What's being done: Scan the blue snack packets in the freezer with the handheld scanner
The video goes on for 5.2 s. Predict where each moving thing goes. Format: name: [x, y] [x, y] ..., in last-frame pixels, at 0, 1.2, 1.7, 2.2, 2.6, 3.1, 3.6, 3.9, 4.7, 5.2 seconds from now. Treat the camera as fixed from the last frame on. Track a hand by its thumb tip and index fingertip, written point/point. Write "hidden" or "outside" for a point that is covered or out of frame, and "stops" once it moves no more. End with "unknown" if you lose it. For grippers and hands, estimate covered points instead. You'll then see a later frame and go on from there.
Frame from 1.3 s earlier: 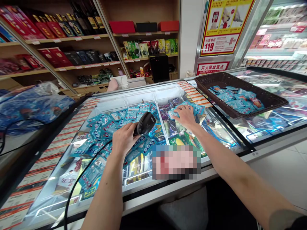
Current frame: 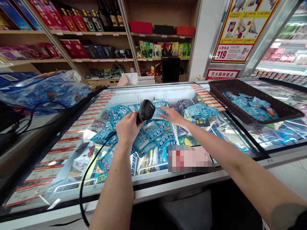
black handheld barcode scanner: [146, 111] [164, 121] [165, 122] [163, 120] [156, 117] [144, 112] [137, 109] [139, 110] [149, 113] [156, 116]
blue snack packet: [159, 114] [182, 111] [182, 111] [185, 110] [189, 113] [196, 112] [193, 111] [193, 111] [193, 111] hidden
blue snack packet: hidden hidden hidden hidden hidden hidden [157, 119] [157, 119] [173, 117] [184, 112]
left hand: [142, 122]/[139, 115] [157, 128]/[157, 121] [158, 130]/[159, 122] [156, 127]/[156, 120] [150, 125]/[149, 118] [141, 121]/[137, 115] [136, 119]/[131, 114] [138, 120]/[132, 114] [145, 123]/[141, 115] [150, 125]/[149, 117]
right hand: [161, 116]/[159, 110] [185, 110]/[189, 110] [185, 111]/[189, 110] [189, 109]/[191, 108] [186, 116]/[187, 109] [188, 116]/[191, 109] [162, 143]/[153, 127] [167, 141]/[157, 128] [180, 122]/[175, 120] [188, 113]/[186, 112]

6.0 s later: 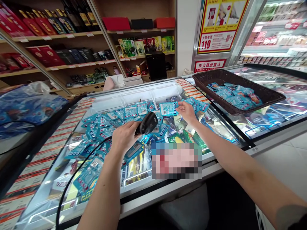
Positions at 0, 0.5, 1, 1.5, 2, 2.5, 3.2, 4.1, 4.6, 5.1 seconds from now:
black handheld barcode scanner: [148, 123] [153, 124] [153, 124] [146, 122] [144, 121] [139, 120] [139, 120] [150, 124] [151, 124] [148, 124]
blue snack packet: [169, 109] [168, 109] [168, 109] [175, 109] [179, 106] stops
blue snack packet: hidden hidden hidden [157, 116] [157, 116] [157, 116] [158, 117] [168, 108] [167, 108] [179, 109]
left hand: [140, 132]/[140, 124] [143, 133]/[145, 124] [143, 134]/[145, 124] [137, 131]/[138, 124] [136, 131]/[136, 124] [133, 130]/[131, 122] [133, 130]/[131, 122] [142, 132]/[142, 124] [142, 133]/[144, 123] [140, 132]/[141, 124]
right hand: [175, 109]/[176, 105] [174, 110]/[176, 106] [175, 110]/[176, 106] [175, 112]/[175, 106] [175, 114]/[173, 107] [165, 129]/[159, 125] [157, 125]/[157, 113] [170, 109]/[176, 108] [170, 111]/[175, 109] [182, 108]/[183, 103]

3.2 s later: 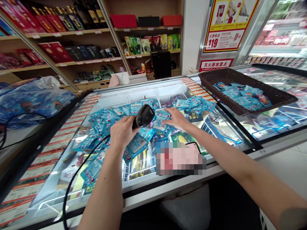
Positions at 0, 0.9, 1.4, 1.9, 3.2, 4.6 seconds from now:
black handheld barcode scanner: [144, 116] [155, 121] [157, 120] [154, 121] [148, 117] [158, 123]
blue snack packet: [163, 114] [174, 105] [173, 106] [185, 107] [195, 115] hidden
blue snack packet: [160, 125] hidden hidden hidden [164, 123] [176, 108]
left hand: [138, 126]/[137, 118] [147, 129]/[148, 120] [148, 129]/[149, 120] [145, 128]/[146, 121] [141, 126]/[141, 119] [150, 131]/[151, 123]
right hand: [162, 122]/[163, 111] [176, 107]/[181, 106] [176, 108]/[181, 106] [188, 106]/[189, 101] [168, 131]/[173, 121] [181, 108]/[179, 103]

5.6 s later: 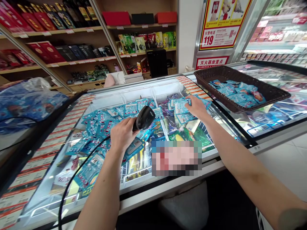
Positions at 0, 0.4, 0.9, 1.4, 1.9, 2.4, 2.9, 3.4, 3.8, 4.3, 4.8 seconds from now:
black handheld barcode scanner: [144, 118] [142, 116] [139, 115] [140, 115] [141, 116] [152, 122] [153, 124] [152, 123] [148, 121] [146, 120] [119, 118]
blue snack packet: [157, 113] [157, 113] [157, 113] [162, 115] [162, 112] [169, 105] [169, 107] [172, 105] [186, 102] [185, 103] [180, 102]
left hand: [138, 127]/[137, 120] [137, 126]/[135, 119] [134, 125]/[130, 120] [135, 126]/[132, 118] [136, 126]/[133, 119] [142, 131]/[144, 123] [144, 132]/[146, 124] [143, 132]/[145, 123] [140, 129]/[140, 122] [138, 128]/[138, 121] [114, 128]/[110, 121]
right hand: [187, 104]/[186, 99] [180, 109]/[180, 104] [165, 122]/[159, 116] [165, 119]/[168, 114] [167, 116]/[169, 112] [177, 104]/[176, 99] [176, 105]/[174, 100] [179, 103]/[177, 97] [194, 99]/[191, 95] [181, 106]/[182, 103] [154, 107]/[153, 103]

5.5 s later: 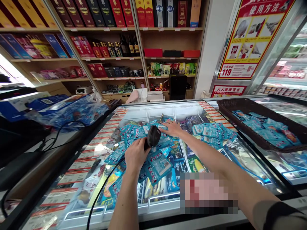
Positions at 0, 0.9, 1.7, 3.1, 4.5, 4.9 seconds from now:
black handheld barcode scanner: [153, 137] [156, 137] [186, 137] [189, 141] [168, 133] [169, 133]
blue snack packet: [163, 128] [177, 134] [204, 126] [206, 127] [215, 130] [215, 130]
left hand: [149, 145]/[147, 139] [152, 147]/[149, 140] [180, 145]/[178, 138] [182, 148]/[182, 140] [164, 142]/[161, 136] [165, 143]/[161, 136]
right hand: [159, 130]/[162, 123] [182, 139]/[184, 135] [213, 129]/[213, 122] [214, 129]/[215, 123] [185, 133]/[188, 133] [184, 133]/[186, 134]

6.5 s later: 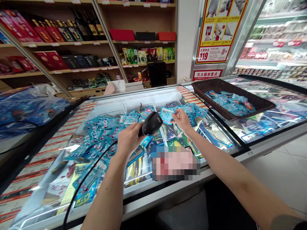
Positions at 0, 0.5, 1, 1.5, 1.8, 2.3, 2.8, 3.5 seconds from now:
black handheld barcode scanner: [152, 124] [142, 121] [142, 121] [141, 122] [144, 122] [147, 123] [146, 123] [151, 127]
blue snack packet: [169, 116] [184, 112] [182, 116] [180, 118] [179, 118] hidden hidden hidden
blue snack packet: hidden hidden hidden [159, 118] [159, 118] [160, 117] [163, 115] [166, 116]
left hand: [145, 133]/[144, 125] [139, 130]/[135, 124] [138, 130]/[134, 125] [138, 131]/[134, 124] [139, 132]/[137, 125] [141, 132]/[140, 126] [140, 132]/[140, 125] [144, 135]/[144, 128]
right hand: [171, 115]/[175, 114] [189, 107]/[190, 105] [177, 115]/[178, 111] [173, 120]/[173, 118] [170, 120]/[170, 119] [159, 120]/[159, 114] [165, 115]/[164, 112] [170, 113]/[168, 111]

